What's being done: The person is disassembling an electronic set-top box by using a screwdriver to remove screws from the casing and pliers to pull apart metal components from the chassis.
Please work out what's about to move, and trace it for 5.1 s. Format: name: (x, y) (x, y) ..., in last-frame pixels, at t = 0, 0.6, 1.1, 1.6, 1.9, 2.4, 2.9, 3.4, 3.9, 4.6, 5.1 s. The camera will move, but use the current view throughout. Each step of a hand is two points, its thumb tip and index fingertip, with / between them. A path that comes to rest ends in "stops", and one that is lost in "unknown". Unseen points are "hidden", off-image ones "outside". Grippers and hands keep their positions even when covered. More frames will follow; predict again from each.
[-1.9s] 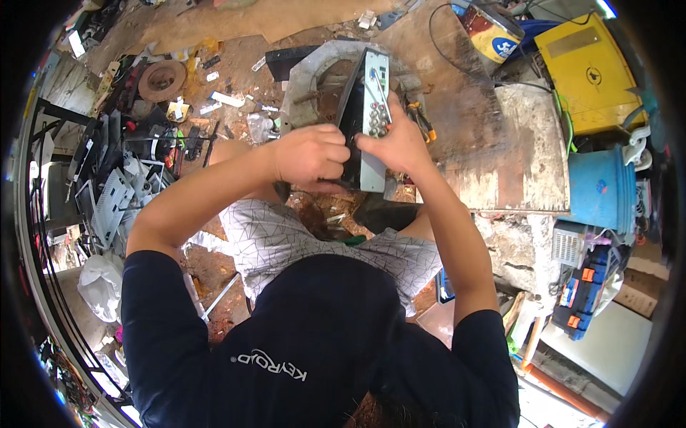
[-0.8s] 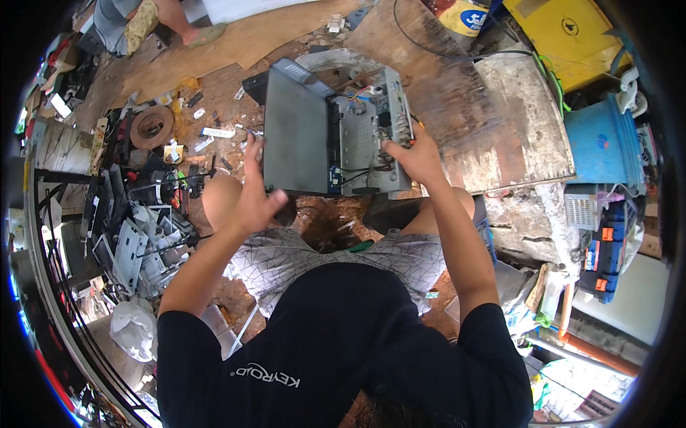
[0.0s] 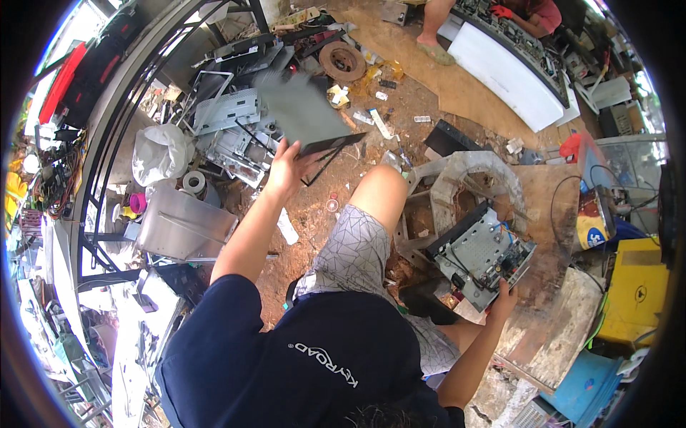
grey metal top cover: (305, 112) (256, 125) (233, 106) (214, 83) (205, 93) hidden hidden hidden hidden hidden hidden
set-top box metal chassis with circuit board: (485, 255) (486, 258) (485, 258) (486, 254) (483, 256) (488, 245) (495, 263) (496, 266) (494, 271) (497, 277) (499, 272)
orange-handled screwdriver: (519, 276) (518, 281) (517, 279) (519, 275) (516, 278) (512, 293) (511, 315) (511, 319) (532, 298) (508, 334) (541, 276)
black plastic front panel: (458, 229) (460, 231) (459, 230) (460, 228) (459, 227) (468, 207) (471, 217) (472, 218) (466, 227) (472, 233) (480, 229)
left hand: (298, 142)/(300, 132) (258, 151)/(260, 144) (234, 130)/(240, 123) (207, 108)/(221, 109) (308, 95)/(315, 93) (435, 201)/(424, 193) (466, 237)/(466, 223) (466, 238)/(467, 221) (470, 223)/(476, 207) (469, 259)/(484, 228) (483, 258)/(492, 228)
right hand: (503, 280)/(504, 277) (503, 283)/(505, 280) (504, 283)/(507, 276) (506, 279)/(511, 273) (503, 281)/(504, 277) (503, 289)/(506, 282) (499, 310)/(512, 298) (499, 313)/(518, 298) (527, 298)/(519, 286) (519, 322)/(520, 310) (547, 292)/(548, 276)

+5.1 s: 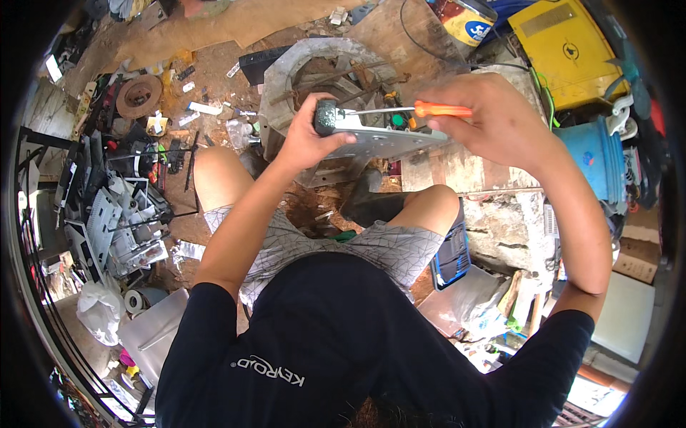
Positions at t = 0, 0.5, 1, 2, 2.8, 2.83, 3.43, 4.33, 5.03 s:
orange-handled screwdriver: (418, 109) (395, 92) (399, 93) (385, 92) (379, 94) (379, 93) (377, 95) (380, 100) (363, 102)
black plastic front panel: (325, 118) (335, 121) (340, 121) stops
left hand: (354, 139)/(337, 105) (359, 140)/(342, 108) (364, 141)/(345, 107) (368, 145)/(348, 113) stops
right hand: (443, 120)/(429, 102) (416, 98)/(406, 91) (418, 96)/(413, 87) (392, 99)/(407, 101) (395, 93)/(402, 95) (396, 93)/(403, 96) (394, 93)/(390, 91) (405, 96)/(405, 91) (408, 99)/(395, 86)

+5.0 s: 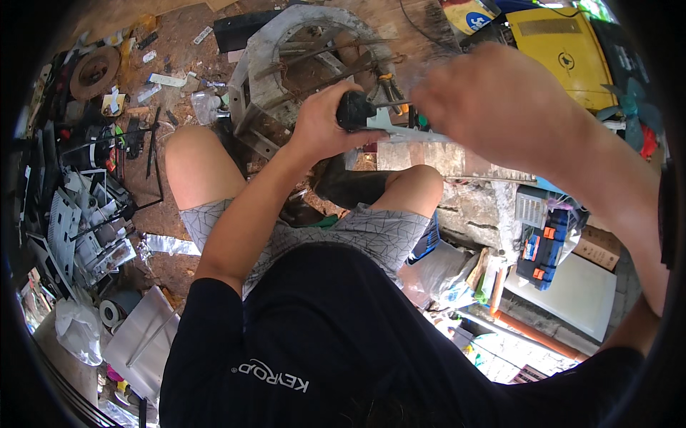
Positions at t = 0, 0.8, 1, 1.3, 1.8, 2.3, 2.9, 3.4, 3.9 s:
orange-handled screwdriver: (403, 103) (430, 103) (429, 105) (399, 105) (411, 100) (440, 101) (436, 94) (426, 88) (433, 90)
right hand: (458, 112)/(443, 93) (449, 110)/(429, 87) (448, 109)/(448, 110) (455, 109)/(439, 91) (456, 107)/(448, 96) (466, 119)/(477, 121) (450, 100)/(462, 104) (466, 98)/(426, 77) (465, 104)/(435, 57)

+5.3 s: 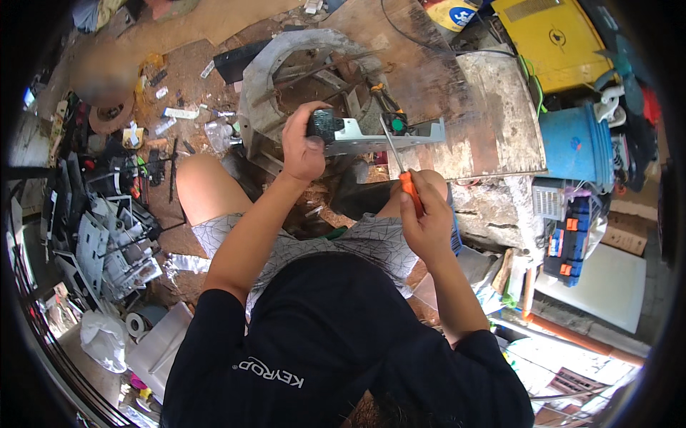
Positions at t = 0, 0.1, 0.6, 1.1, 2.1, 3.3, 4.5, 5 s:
set-top box metal chassis with circuit board: (382, 137) (385, 138) (352, 147) (371, 107) (361, 115) (371, 110) (389, 105) (376, 113)
orange-handled screwdriver: (404, 175) (409, 170) (429, 131) (442, 138) (451, 144) (392, 94) (397, 95) (391, 104)
black plastic front panel: (322, 126) (323, 125) (281, 147) (303, 108) (298, 130) (327, 120) (343, 119) (339, 121)
left hand: (322, 134)/(327, 110) (303, 123)/(318, 108) (285, 126)/(298, 130) (310, 72)/(324, 72) (320, 146)/(302, 109) (350, 139)/(339, 100) (355, 134)/(346, 100) (356, 134)/(344, 101)
right hand: (407, 197)/(411, 174) (412, 186)/(420, 164) (424, 127)/(411, 128) (436, 133)/(425, 127) (472, 161)/(465, 138) (425, 100)/(409, 90) (414, 103)/(415, 96) (407, 116)/(404, 113)

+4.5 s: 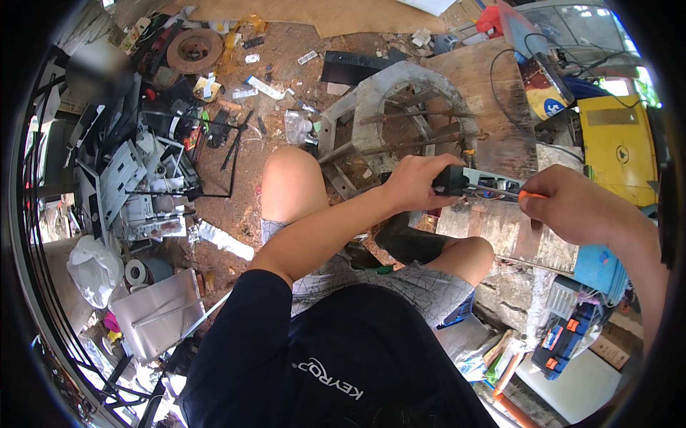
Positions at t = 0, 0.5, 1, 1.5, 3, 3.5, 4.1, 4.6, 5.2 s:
set-top box metal chassis with circuit board: (493, 186) (479, 187) (469, 185) (470, 184) (470, 181) (480, 184) (482, 184) (488, 185) (479, 183)
orange-handled screwdriver: (521, 196) (515, 202) (488, 189) (482, 191) (486, 186) (514, 197) (511, 193) (520, 195) (488, 186)
right hand: (534, 212)/(531, 201) (524, 219)/(520, 212) (517, 216)/(518, 215) (513, 215)/(519, 205) (527, 208)/(520, 191) (521, 208)/(522, 207) (534, 207)/(530, 215) (535, 198)/(522, 181) (528, 198)/(521, 186)

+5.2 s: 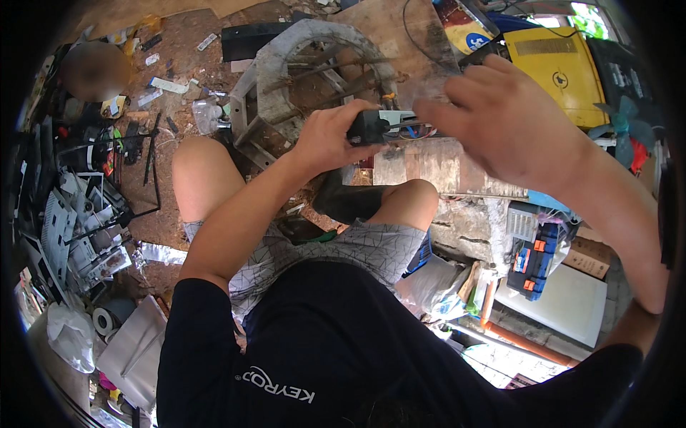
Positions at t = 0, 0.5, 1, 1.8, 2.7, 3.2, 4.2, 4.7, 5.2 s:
set-top box metal chassis with circuit board: (403, 124) (411, 122) (408, 122) (406, 125) (397, 129) (384, 133) (455, 135) (436, 118) (388, 110)
orange-handled screwdriver: (411, 123) (446, 115) (445, 112) (456, 123) (479, 134) (467, 107) hidden hidden (435, 21)
black plastic front panel: (367, 128) (364, 126) (361, 125) (358, 126) (340, 122) (324, 130) (407, 159) (315, 115) (343, 126)
left hand: (378, 146)/(373, 108) (378, 146)/(372, 107) (376, 145)/(370, 106) (374, 145)/(369, 106) (359, 135)/(346, 97) (334, 126)/(331, 93) (422, 178)/(403, 92) (296, 69)/(267, 42) (327, 103)/(291, 67)
right hand: (463, 129)/(451, 116) (479, 127)/(466, 104) (476, 118)/(453, 75) (481, 130)/(472, 101) (473, 141)/(469, 138) (463, 108)/(458, 105) (521, 99)/(512, 96) (537, 89)/(527, 87) (438, 31)/(441, 26)

